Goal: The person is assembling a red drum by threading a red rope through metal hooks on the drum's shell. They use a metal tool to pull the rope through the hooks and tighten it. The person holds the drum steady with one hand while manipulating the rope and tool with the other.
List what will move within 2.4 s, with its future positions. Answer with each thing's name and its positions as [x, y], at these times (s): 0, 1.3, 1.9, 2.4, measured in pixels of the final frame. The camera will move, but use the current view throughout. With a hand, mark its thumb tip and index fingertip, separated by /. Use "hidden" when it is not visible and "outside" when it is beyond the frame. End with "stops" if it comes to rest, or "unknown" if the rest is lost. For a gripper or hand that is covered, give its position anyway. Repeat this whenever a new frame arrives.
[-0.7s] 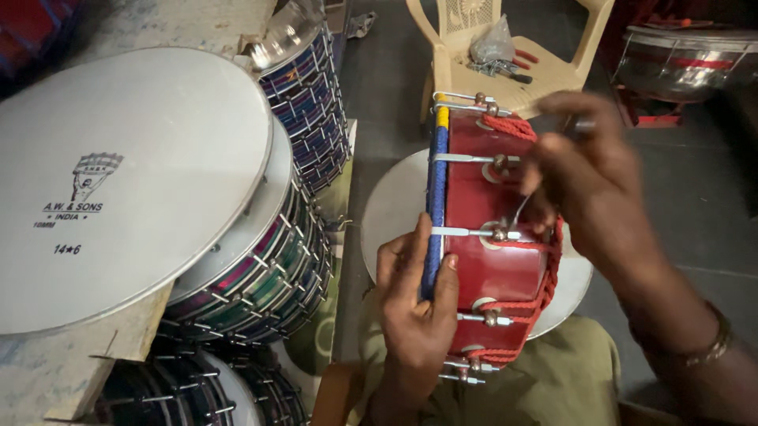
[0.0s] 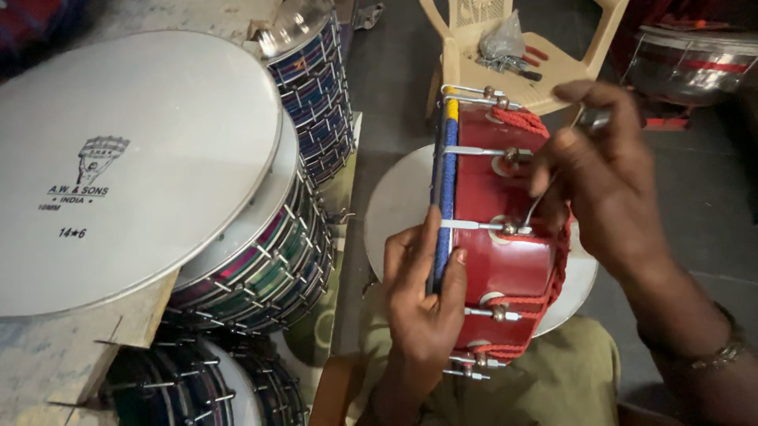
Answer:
red drum with blue rim and red rope: [502, 231] [502, 229] [507, 201] [501, 198]
metal wrench: [542, 192] [555, 202] [608, 218] [583, 245]
left hand: [455, 258]/[431, 210] [464, 235]/[437, 184] [470, 232]/[449, 185] [467, 236]/[435, 181]
right hand: [579, 130]/[585, 96] [527, 203]/[518, 184] [623, 221]/[614, 197] [639, 262]/[677, 251]

